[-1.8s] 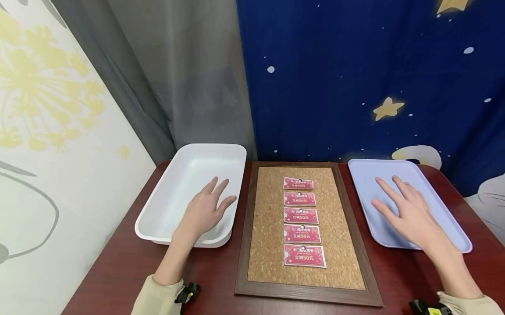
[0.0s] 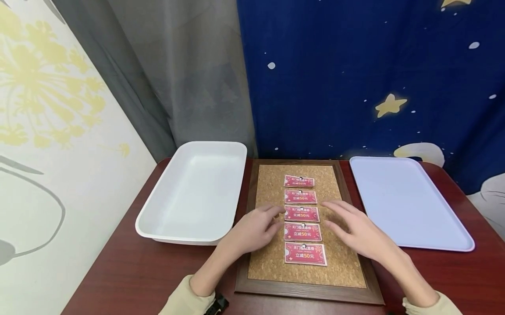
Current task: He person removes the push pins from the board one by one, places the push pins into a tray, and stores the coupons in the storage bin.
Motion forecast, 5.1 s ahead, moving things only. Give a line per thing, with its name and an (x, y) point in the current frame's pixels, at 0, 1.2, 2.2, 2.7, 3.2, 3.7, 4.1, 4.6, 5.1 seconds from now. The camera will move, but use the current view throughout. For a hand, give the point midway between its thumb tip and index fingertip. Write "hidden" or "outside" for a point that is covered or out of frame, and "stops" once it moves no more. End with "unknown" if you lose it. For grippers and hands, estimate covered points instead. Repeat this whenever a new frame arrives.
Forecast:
pink coupon: (305, 254) (305, 254) (304, 254) (304, 253) (303, 254) (303, 254) (303, 254) (303, 251) (295, 248)
silver push pin: (304, 245) (304, 245) (303, 246) (303, 245) (302, 245) (303, 242) (303, 239) (304, 236) (322, 221)
left hand: (280, 218) (285, 244) (285, 246) (284, 245) (284, 245) (284, 245) (284, 245) (282, 242) (276, 238)
right hand: (318, 213) (302, 246) (302, 246) (301, 246) (300, 248) (301, 248) (302, 248) (306, 240) (324, 223)

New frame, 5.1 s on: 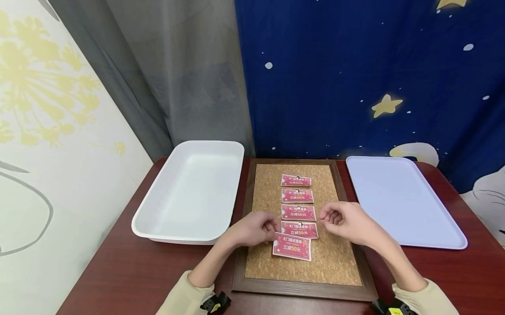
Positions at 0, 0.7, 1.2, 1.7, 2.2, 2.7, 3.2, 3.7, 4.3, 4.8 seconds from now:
pink coupon: (292, 248) (278, 223) (253, 199) (230, 187) (213, 188) (201, 190) (192, 192) (190, 199) stops
silver push pin: (318, 220) (333, 208) (349, 203) (365, 200) (383, 198) (397, 202) stops
left hand: (273, 237) (256, 216) (232, 198) (209, 189) (193, 189) (183, 191) (174, 192) (170, 199) (172, 198) (173, 193)
right hand: (320, 223) (332, 210) (347, 205) (362, 201) (381, 199) (395, 202) (402, 203) (402, 205) (402, 205) (401, 200)

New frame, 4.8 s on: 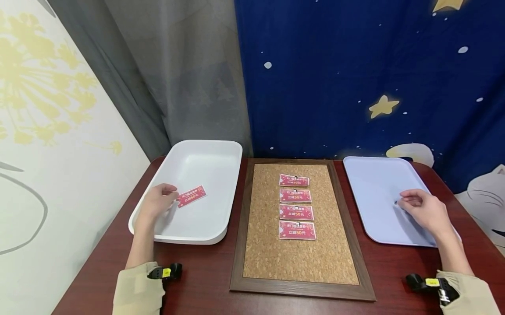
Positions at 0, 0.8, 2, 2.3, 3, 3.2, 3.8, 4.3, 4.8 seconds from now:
left hand: (170, 193) (195, 186) (257, 199) (268, 203) (279, 213) (279, 216) (279, 223) stops
right hand: (397, 199) (374, 193) (323, 204) (311, 208) (298, 216) (296, 220) (295, 225) stops

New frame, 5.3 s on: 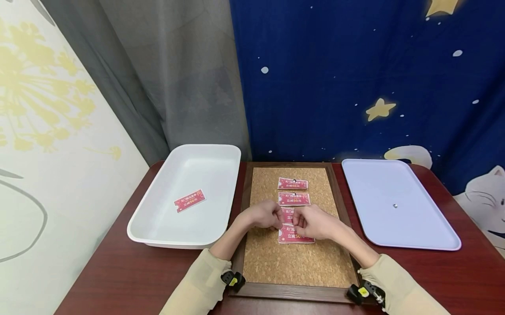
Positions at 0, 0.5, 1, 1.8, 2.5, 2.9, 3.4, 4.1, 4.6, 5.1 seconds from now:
pink coupon: (296, 234) (295, 235) (296, 234) (286, 216) (258, 195) (243, 189) (223, 190) (205, 192) (198, 199) (193, 205)
silver push pin: hidden hidden (298, 225) (317, 204) (343, 191) (358, 189) (378, 189) (402, 201) (406, 203) (406, 205)
left hand: (276, 227) (276, 227) (276, 226) (265, 208) (236, 193) (219, 190) (201, 190) (185, 193) (179, 198) (171, 206)
right hand: (293, 228) (295, 229) (296, 228) (314, 205) (341, 193) (355, 191) (377, 190) (401, 200) (406, 204) (406, 205)

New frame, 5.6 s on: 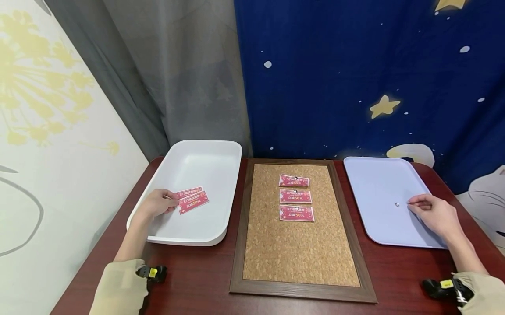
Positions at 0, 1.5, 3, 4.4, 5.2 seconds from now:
left hand: (171, 203) (183, 188) (261, 195) (278, 205) (278, 208)
right hand: (408, 205) (400, 196) (334, 192) (294, 208) (294, 210)

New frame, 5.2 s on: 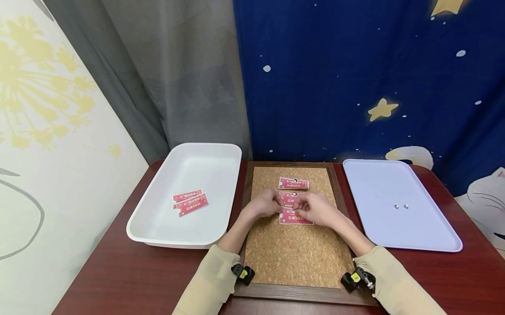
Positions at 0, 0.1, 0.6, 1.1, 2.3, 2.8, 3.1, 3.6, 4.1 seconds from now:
pink coupon: (295, 217) (295, 217) (295, 217) (293, 217) (290, 208) (272, 196) (256, 192) (237, 190) (221, 193)
silver push pin: (295, 210) (295, 210) (295, 210) hidden (312, 199) (337, 191) (355, 188) (383, 189) (406, 197)
left hand: (278, 210) (278, 210) (277, 211) (277, 211) (272, 202) (253, 192) (236, 190) (216, 191) (201, 193)
right hand: (293, 212) (294, 212) (293, 212) (293, 211) (309, 200) (334, 193) (352, 189) (381, 189) (405, 196)

